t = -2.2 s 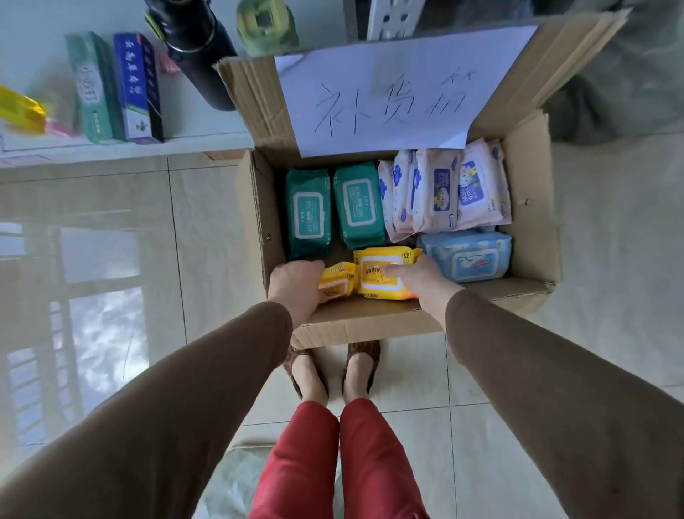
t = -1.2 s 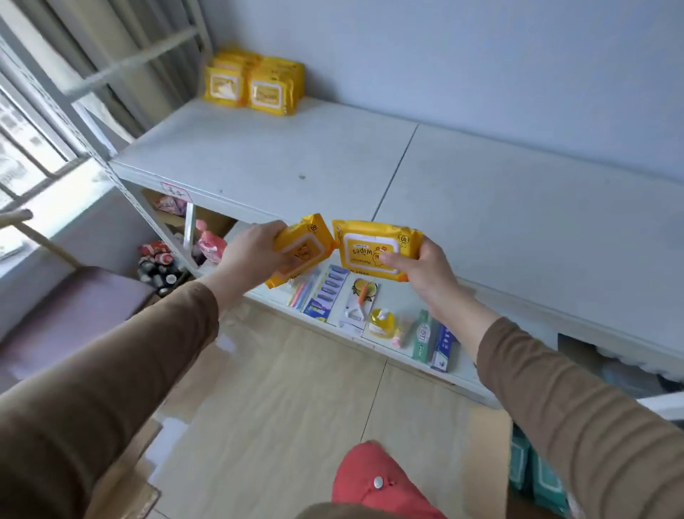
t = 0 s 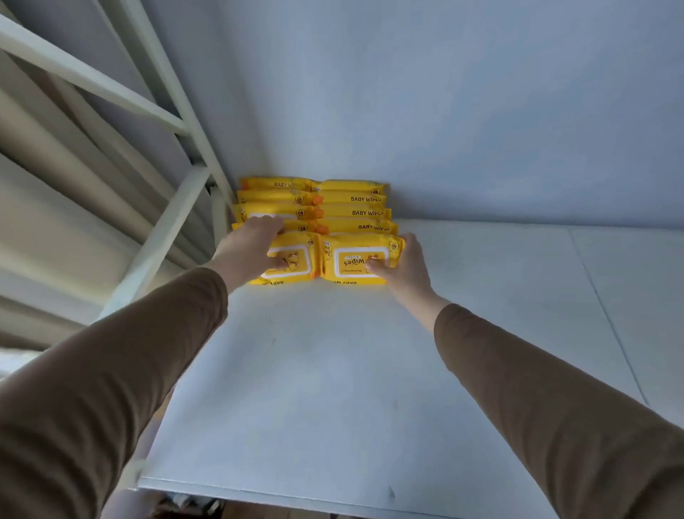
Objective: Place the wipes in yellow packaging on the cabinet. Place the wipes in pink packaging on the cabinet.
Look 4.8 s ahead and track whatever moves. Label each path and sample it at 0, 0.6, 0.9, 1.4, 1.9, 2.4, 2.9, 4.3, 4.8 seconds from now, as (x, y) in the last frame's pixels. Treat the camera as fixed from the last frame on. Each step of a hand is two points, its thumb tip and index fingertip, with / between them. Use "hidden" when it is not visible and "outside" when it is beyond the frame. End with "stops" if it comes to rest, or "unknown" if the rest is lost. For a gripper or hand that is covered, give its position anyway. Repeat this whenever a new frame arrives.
yellow wipes pack: (282, 260) (272, 252) stops
left hand: (287, 264)/(282, 236) (302, 271)/(304, 229) (462, 341)/(470, 303) outside outside outside outside outside outside
right hand: (364, 262)/(387, 246) (392, 285)/(420, 261) (566, 387)/(577, 359) outside outside outside outside outside outside

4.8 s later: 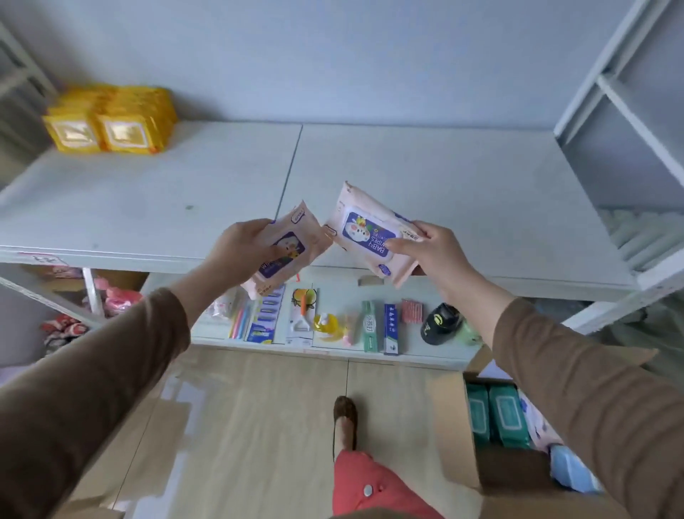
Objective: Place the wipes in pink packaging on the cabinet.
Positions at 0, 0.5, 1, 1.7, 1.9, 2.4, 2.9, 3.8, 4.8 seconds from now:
pink wipes pack: (285, 250) (202, 134) (199, 111) (207, 112) (207, 110) (201, 103) stops
pink wipes pack: (373, 233) (277, 133) (253, 111) (256, 111) (257, 111) (256, 102) stops
pink wipes pack: hidden hidden hidden hidden hidden hidden hidden (606, 411) (544, 413)
pink wipes pack: (596, 417) (596, 417) (596, 417) (596, 417) (596, 417) (596, 417) (596, 417) (596, 417) (580, 408)
left hand: (287, 247)/(281, 244) (199, 126)/(200, 123) (196, 104)/(197, 96) (200, 110)/(199, 98) (198, 109)/(198, 96) (266, 144)/(269, 127) (441, 280)/(454, 263) (580, 409)/(588, 399) (547, 412)/(549, 409)
right hand: (388, 248)/(391, 238) (284, 136)/(287, 129) (260, 109)/(261, 102) (257, 115)/(272, 112) (262, 114)/(280, 113) (313, 154)/(324, 146) (486, 312)/(494, 301) (647, 444)/(654, 444) (577, 417)/(592, 420)

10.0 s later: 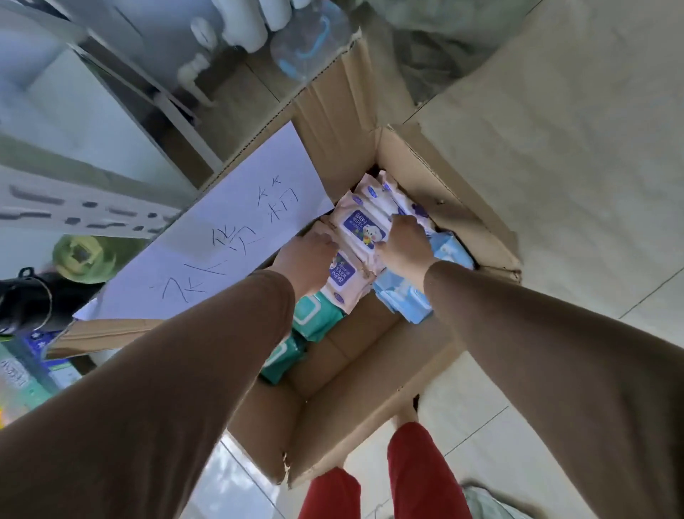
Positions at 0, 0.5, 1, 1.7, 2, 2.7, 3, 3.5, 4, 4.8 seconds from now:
pink wipes pack: (339, 270) (332, 283) (301, 312) hidden hidden hidden hidden hidden hidden hidden
pink wipes pack: (363, 229) (362, 230) (352, 264) hidden hidden hidden hidden hidden hidden hidden
left hand: (323, 266)/(332, 250) (333, 280)/(334, 244) (294, 319)/(305, 294) unknown
right hand: (382, 242)/(395, 224) (366, 247)/(392, 223) (353, 278)/(369, 257) unknown

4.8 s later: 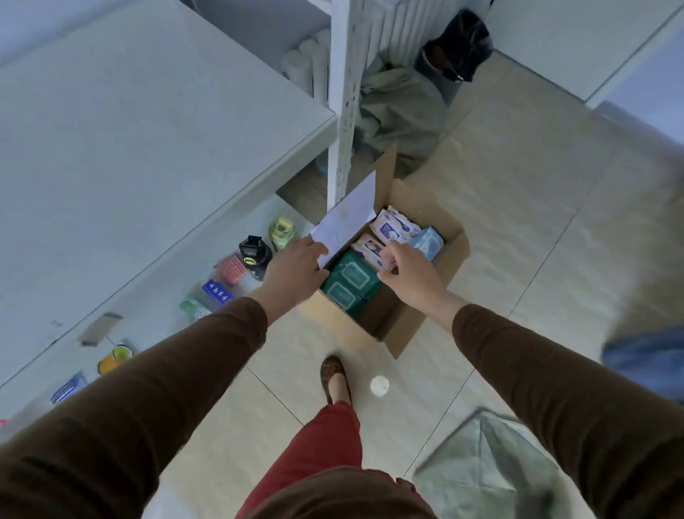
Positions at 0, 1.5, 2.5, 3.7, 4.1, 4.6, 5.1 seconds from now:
pink wipes pack: (371, 253) (378, 248) (351, 268) outside outside outside outside
pink wipes pack: (389, 228) (384, 234) (375, 249) outside outside outside outside
left hand: (324, 271)/(324, 254) (374, 252)/(375, 243) (347, 279)/(331, 274) outside outside outside outside
right hand: (378, 270)/(380, 257) (390, 243)/(402, 232) (383, 244)/(384, 240) outside outside outside outside

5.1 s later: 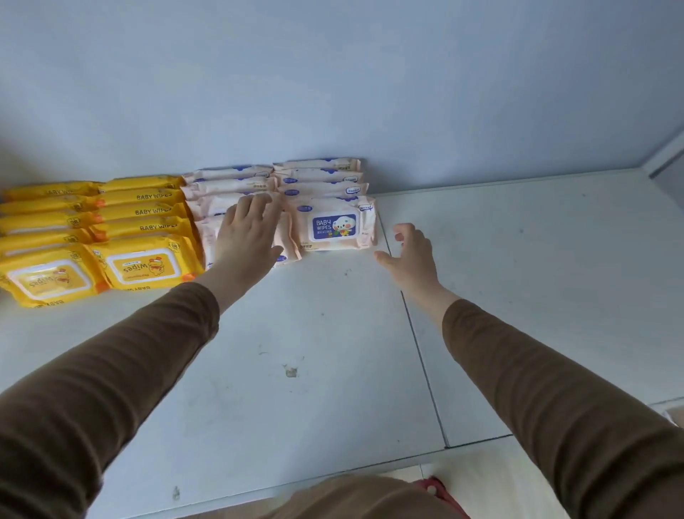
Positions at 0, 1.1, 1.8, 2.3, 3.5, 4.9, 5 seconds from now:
pink wipes pack: (248, 238) hidden hidden hidden hidden (238, 220) (238, 220)
pink wipes pack: hidden (621, 443) (621, 443) (621, 447) outside (257, 257) (259, 258)
pink wipes pack: (664, 431) (664, 431) (664, 431) (655, 426) outside (341, 240) (342, 244)
left hand: (276, 251)/(276, 209) outside outside/(683, 457) (611, 442)/(619, 438) outside (261, 259)/(250, 229) (263, 259)/(252, 229)
right hand: (376, 254)/(394, 234) outside outside (664, 445)/(670, 435) outside (357, 236)/(365, 219) (352, 238)/(377, 225)

